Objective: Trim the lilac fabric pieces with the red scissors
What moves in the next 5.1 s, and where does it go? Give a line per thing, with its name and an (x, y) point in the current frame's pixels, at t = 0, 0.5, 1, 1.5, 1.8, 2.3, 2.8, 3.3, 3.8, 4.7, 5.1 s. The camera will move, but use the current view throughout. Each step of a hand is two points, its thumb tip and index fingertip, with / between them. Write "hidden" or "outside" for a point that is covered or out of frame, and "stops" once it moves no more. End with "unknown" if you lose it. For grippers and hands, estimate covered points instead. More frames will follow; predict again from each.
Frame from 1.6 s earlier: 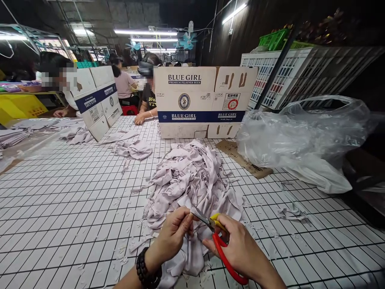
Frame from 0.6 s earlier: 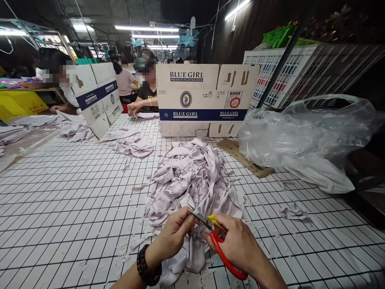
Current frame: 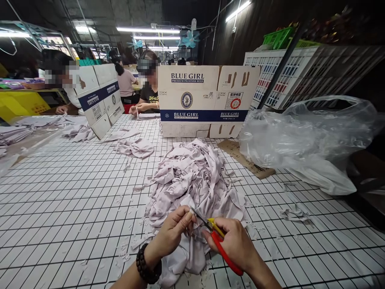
red and yellow scissors: (215, 233) (206, 216) (190, 223) (244, 170) (213, 148) (218, 166) (237, 195) (237, 189) (210, 220) (212, 222) (209, 228)
lilac fabric piece: (191, 241) (190, 223) (173, 217) (173, 234) (168, 202) (180, 205) (204, 215) (204, 218) (192, 227) (193, 232) (193, 236)
left hand: (192, 213)/(195, 224) (201, 259)/(202, 279) (146, 216)/(155, 232) (45, 227)/(62, 251) (93, 174)/(104, 183) (179, 269)/(193, 283) (191, 206)/(194, 201) (185, 209)/(190, 210) (183, 209)/(191, 209) (194, 226)/(197, 238) (194, 231)/(198, 244)
right hand: (206, 232)/(221, 237) (193, 212)/(197, 220) (182, 226)/(186, 216) (213, 184)/(220, 182) (195, 156)/(204, 157) (201, 173)/(208, 168) (222, 201)/(227, 197) (220, 194)/(227, 192) (192, 234)/(198, 217) (195, 222)/(203, 218) (192, 229)/(199, 224)

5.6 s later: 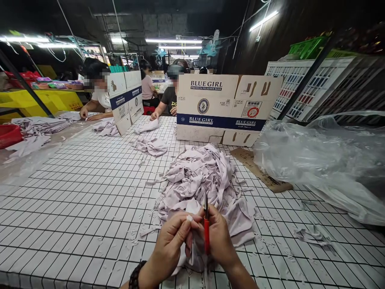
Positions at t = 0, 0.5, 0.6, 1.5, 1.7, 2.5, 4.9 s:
red and yellow scissors: (206, 222) (216, 240) (214, 240) (214, 244) (214, 244) (211, 232) (215, 223)
lilac fabric piece: (194, 234) (196, 243) (195, 243) (193, 240) (193, 240) (191, 224) hidden
left hand: (189, 221)/(198, 232) (191, 225)/(195, 239) (191, 226)/(194, 241) (189, 226)/(194, 240) (189, 227)/(194, 241) (183, 219)/(187, 234) (203, 249)/(206, 262)
right hand: (190, 221)/(198, 219) (205, 251)/(217, 242) (204, 250)/(216, 243) (204, 245)/(222, 250) (204, 244)/(222, 249) (198, 237)/(203, 224) (206, 216)/(196, 225)

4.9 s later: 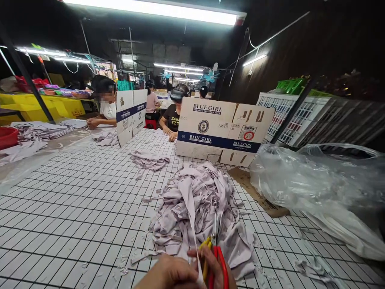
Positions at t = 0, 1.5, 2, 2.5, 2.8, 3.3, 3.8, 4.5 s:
red and yellow scissors: (215, 249) (224, 280) outside (184, 245) (182, 227) (196, 231) (192, 237) (191, 240)
lilac fabric piece: (188, 197) (183, 204) (171, 214) (171, 207) (172, 201) stops
left hand: (204, 281)/outside (177, 218)/(179, 221) (178, 244)/(176, 244) (173, 238)/(173, 245) (170, 228)/(170, 238) (170, 222)/(172, 232) (171, 222)/(173, 233) (171, 226)/(174, 235)
right hand: (205, 241)/(193, 250) (198, 267)/(206, 278) outside (176, 241)/(175, 232) (170, 228)/(174, 227) (181, 233)/(188, 231) (184, 246)/(188, 238) (185, 244)/(190, 242)

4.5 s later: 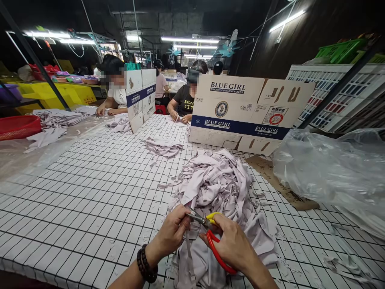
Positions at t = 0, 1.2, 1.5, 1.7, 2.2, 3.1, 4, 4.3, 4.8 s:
red and yellow scissors: (211, 230) (211, 231) (219, 207) (193, 186) (226, 181) (200, 229) outside (205, 246) (193, 232)
lilac fabric piece: (192, 190) (191, 191) (188, 192) (179, 192) (179, 193) (166, 225) (167, 225) (167, 230) (159, 218)
left hand: (190, 215)/(193, 225) (189, 215)/(192, 224) (179, 211)/(184, 219) (161, 205)/(169, 212) (125, 176)/(132, 179) (154, 238)/(156, 250) (184, 248)/(186, 242) (177, 253)/(182, 252) (171, 241)/(178, 251)
right hand: (205, 233)/(210, 231) (205, 230)/(217, 238) (206, 211)/(211, 204) (189, 190)/(193, 185) (214, 194)/(217, 190) (203, 234)/(200, 230) outside (188, 254)/(196, 240) (177, 236)/(183, 231)

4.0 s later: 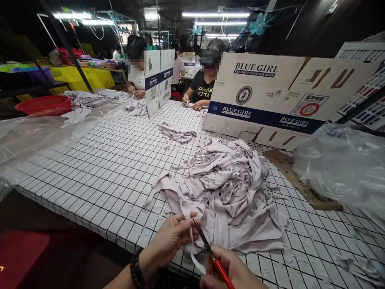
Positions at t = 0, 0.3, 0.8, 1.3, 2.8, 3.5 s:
red and yellow scissors: (214, 258) (213, 221) (204, 208) (214, 223) (211, 225) (235, 233)
lilac fabric piece: (179, 199) (179, 203) (173, 192) (172, 190) (171, 191) (168, 179)
left hand: (194, 219)/(195, 216) (189, 221)/(192, 223) (184, 210)/(189, 220) (193, 206)/(195, 219) (191, 207)/(192, 221) (176, 161)/(169, 167)
right hand: (202, 266)/(209, 264) (197, 225)/(204, 216) (188, 209)/(194, 206) (202, 228)/(213, 226) (202, 224)/(219, 231) (220, 233)/(230, 239)

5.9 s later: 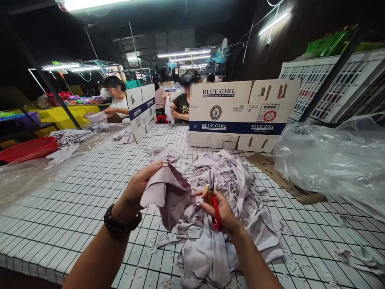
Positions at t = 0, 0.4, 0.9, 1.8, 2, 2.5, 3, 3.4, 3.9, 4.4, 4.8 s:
red and yellow scissors: (213, 198) (199, 195) (205, 198) (193, 278) (214, 255) (193, 226) (202, 230) (200, 234) (200, 234) (201, 236) (211, 224)
lilac fabric piece: (168, 193) (166, 194) (166, 193) (175, 210) (175, 210) (172, 207) stops
right hand: (200, 204)/(205, 200) (191, 200)/(193, 198) (196, 201)/(199, 202) (199, 276)/(196, 281) (199, 251)/(202, 249) (181, 226)/(184, 225) (193, 236)/(200, 231) (193, 239)/(200, 235) (193, 237)/(200, 236) (194, 237)/(204, 241) (198, 225)/(207, 227)

